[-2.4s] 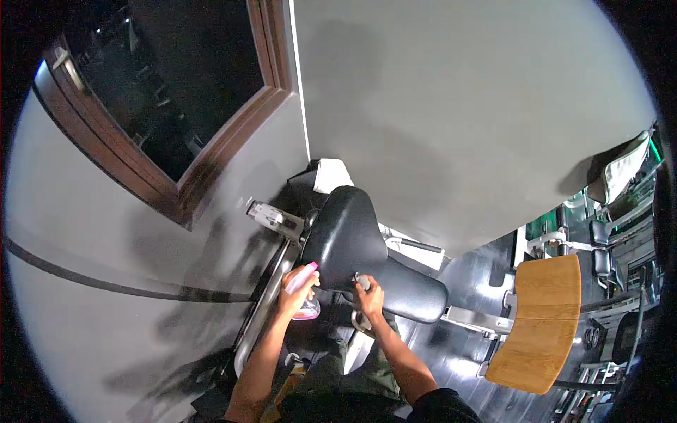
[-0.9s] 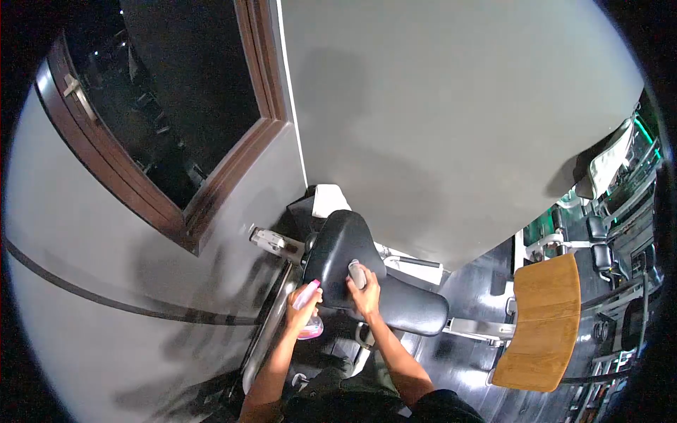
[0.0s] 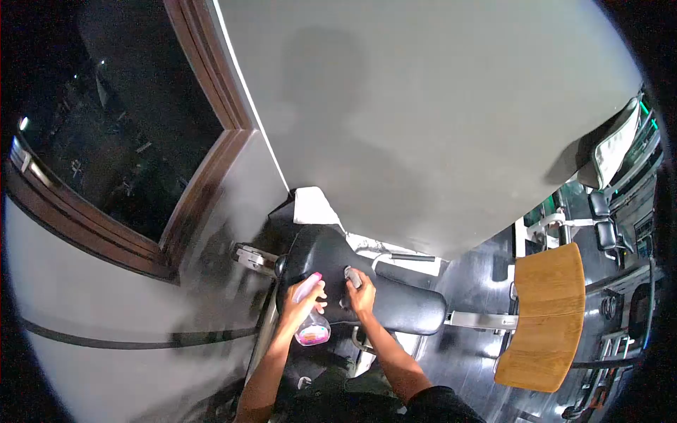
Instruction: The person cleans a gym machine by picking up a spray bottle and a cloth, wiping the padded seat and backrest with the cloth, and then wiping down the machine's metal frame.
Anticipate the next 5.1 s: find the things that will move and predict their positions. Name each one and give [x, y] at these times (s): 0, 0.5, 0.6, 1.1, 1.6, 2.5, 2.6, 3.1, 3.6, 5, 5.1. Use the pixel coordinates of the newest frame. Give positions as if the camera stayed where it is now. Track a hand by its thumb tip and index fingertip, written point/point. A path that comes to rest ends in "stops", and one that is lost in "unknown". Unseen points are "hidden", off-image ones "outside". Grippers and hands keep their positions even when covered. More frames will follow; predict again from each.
clear spray bottle with pink nozzle: [311, 313] [310, 312] [311, 313] [311, 312] [317, 308] [320, 306] [320, 306] [320, 307] [326, 326] [318, 327] [318, 327]
light grey cloth: [351, 279] [352, 280] [354, 275] [356, 268] [359, 258] [351, 241] [355, 247] [356, 252] [358, 264] [350, 292] [356, 295]
left hand: [321, 284]/[322, 280] [322, 285]/[322, 279] [323, 284]/[322, 279] [324, 282]/[325, 284] [324, 285]/[323, 293] [326, 288]/[326, 296] [326, 287]/[325, 294] [325, 290]/[324, 294] [333, 308]/[334, 315] [331, 319]/[328, 323] [331, 317]/[328, 321]
right hand: [349, 281]/[354, 270] [351, 283]/[353, 272] [352, 278]/[356, 267] [352, 270]/[354, 261] [355, 259]/[357, 249] [346, 238]/[338, 233] [349, 242]/[343, 236] [355, 251]/[352, 240] [357, 266]/[360, 257] [346, 294]/[349, 285] [351, 295]/[357, 289]

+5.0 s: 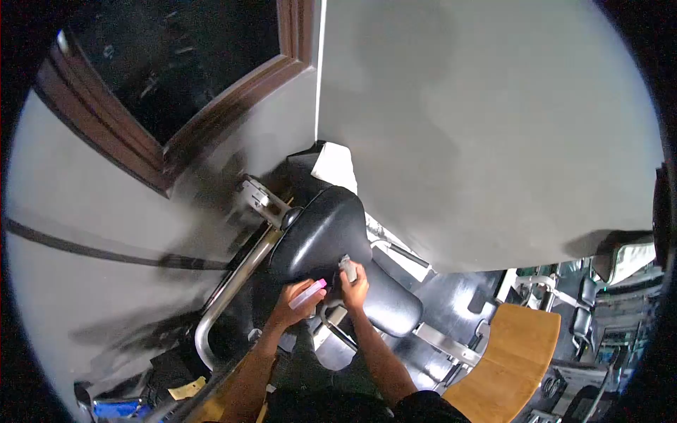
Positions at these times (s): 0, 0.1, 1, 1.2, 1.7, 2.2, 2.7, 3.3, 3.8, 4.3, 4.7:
clear spray bottle with pink nozzle: [306, 298] [307, 298] [307, 302] [306, 300] [303, 302] [288, 337] [287, 344] [283, 346] [330, 322] [349, 305] [334, 288]
light grey cloth: [347, 270] [350, 274] [346, 267] [340, 276] [334, 285] [329, 289] [323, 296] [300, 304] [373, 314] [392, 321] [395, 294]
left hand: [323, 294]/[318, 297] [324, 292]/[319, 295] [323, 282]/[321, 281] [323, 284]/[321, 281] [317, 292]/[315, 293] [298, 325]/[299, 330] [295, 333]/[296, 336] [290, 334]/[290, 336] [342, 311]/[338, 310] [357, 281]/[355, 284] [346, 269]/[342, 266]
right hand: [342, 271]/[349, 263] [345, 273]/[352, 269] [343, 271]/[348, 263] [339, 282]/[344, 273] [330, 287]/[337, 281] [325, 291]/[332, 286] [319, 296]/[326, 291] [316, 297]/[307, 292] [377, 306]/[378, 297] [395, 319]/[398, 314] [399, 292]/[402, 282]

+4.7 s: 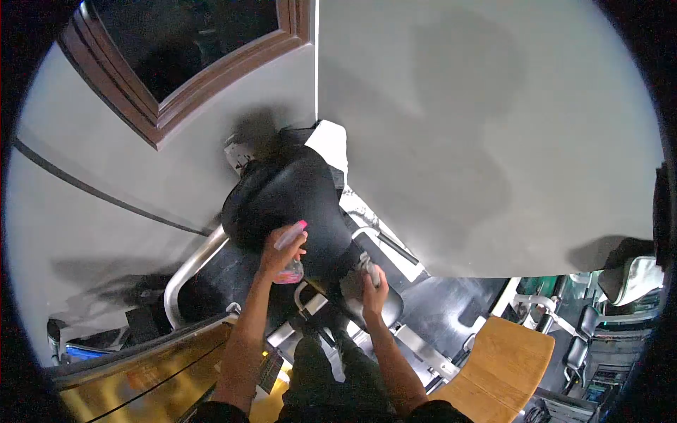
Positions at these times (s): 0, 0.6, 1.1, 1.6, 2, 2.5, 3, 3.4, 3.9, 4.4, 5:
clear spray bottle with pink nozzle: [289, 254] [288, 246] [289, 245] [289, 244] [289, 244] [288, 245] [287, 243] [289, 258] [277, 298] [274, 300] [270, 312]
light grey cloth: [361, 277] [335, 244] [336, 249] [353, 222] [348, 221] [340, 234] [329, 234] [337, 242] [323, 254] [314, 267] [310, 269]
left hand: [302, 234]/[302, 232] [304, 239]/[300, 237] [303, 240]/[299, 240] [304, 242]/[300, 241] [304, 242]/[299, 240] [303, 240]/[299, 240] [303, 237]/[299, 238] [303, 253]/[300, 255] [285, 286]/[285, 292] [280, 286]/[282, 290] [274, 299]/[277, 302]
right hand: [365, 274]/[371, 265] [341, 236]/[350, 229] [336, 243]/[344, 236] [351, 221]/[351, 213] [347, 207]/[345, 205] [340, 233]/[349, 227] [327, 236]/[332, 229] [334, 241]/[339, 236] [326, 250]/[329, 245] [315, 264]/[318, 260] [310, 264]/[313, 259]

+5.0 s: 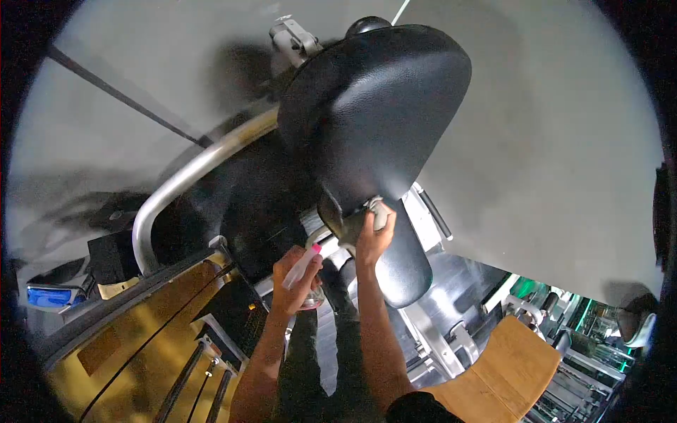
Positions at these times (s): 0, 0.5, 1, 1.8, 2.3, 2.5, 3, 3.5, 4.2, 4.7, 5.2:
clear spray bottle with pink nozzle: [306, 276] [289, 281] [286, 285] [260, 291] [264, 289] [267, 289] [279, 287] [295, 284] [309, 284] [318, 281] [330, 277]
light grey cloth: [368, 218] [359, 222] [350, 225] [305, 221] [300, 223] [326, 233] [337, 244] [346, 240] [373, 220] [374, 218] [388, 211]
left hand: [317, 257]/[317, 262] [299, 261]/[300, 269] [295, 265]/[295, 270] [267, 273]/[268, 279] [277, 275]/[275, 279] [279, 277]/[278, 280] [293, 274]/[290, 279] [310, 272]/[306, 277] [326, 272]/[321, 274] [336, 269]/[330, 271] [347, 264]/[340, 267]
right hand: [370, 212]/[377, 205] [357, 221]/[366, 213] [346, 230]/[356, 218] [334, 212]/[321, 201] [331, 207]/[315, 198] [341, 222]/[329, 215] [348, 229]/[344, 226] [354, 228]/[362, 221] [374, 216]/[380, 209] [373, 213]/[382, 206] [385, 205]/[395, 202]

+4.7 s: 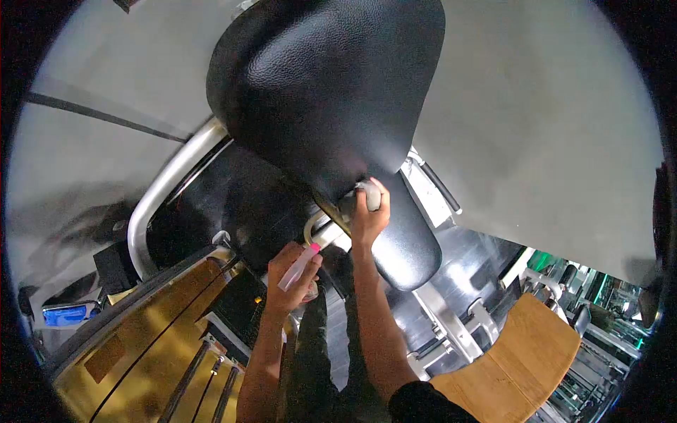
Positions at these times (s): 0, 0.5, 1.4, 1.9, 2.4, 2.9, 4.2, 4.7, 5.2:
clear spray bottle with pink nozzle: [301, 273] [312, 267] [334, 242] [345, 226] [358, 210] [357, 202] [355, 202] [355, 204] [352, 209]
light grey cloth: [364, 197] [379, 187] [390, 182] [396, 183] [403, 174] [404, 175] [412, 153] [398, 184] [390, 191]
left hand: [320, 258]/[315, 260] [330, 252]/[324, 256] [349, 228]/[341, 228] [363, 215]/[356, 214] [375, 201]/[366, 207] [378, 198]/[366, 202] [374, 202]/[370, 197] [374, 204]/[368, 199] [372, 206]/[366, 205]
right hand: [362, 191]/[372, 183] [376, 181]/[388, 177] [391, 176]/[400, 171] [398, 173]/[404, 169] [408, 161]/[414, 158] [406, 162]/[411, 160] [403, 146]/[403, 137] [398, 169]/[401, 163] [393, 181]/[396, 177]

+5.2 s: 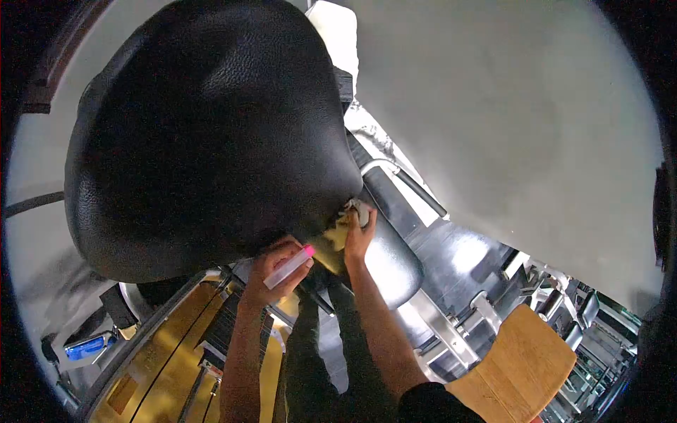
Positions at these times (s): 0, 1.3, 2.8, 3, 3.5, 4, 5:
clear spray bottle with pink nozzle: [289, 269] [298, 268] [282, 287] [280, 290] [270, 294] [265, 298] [251, 307]
light grey cloth: [349, 221] [351, 222] [344, 226] [324, 238] [312, 247] [299, 260] [274, 253]
left hand: [310, 263]/[305, 261] [313, 260]/[304, 262] [294, 276]/[290, 276] [292, 281]/[289, 281] [279, 285]/[279, 285] [274, 287]/[274, 286] [258, 294]/[256, 294]
right hand: [351, 210]/[356, 204] [361, 209]/[364, 206] [344, 220]/[349, 213] [324, 237]/[331, 230] [313, 246]/[320, 238] [301, 256]/[309, 247] [280, 251]/[276, 239]

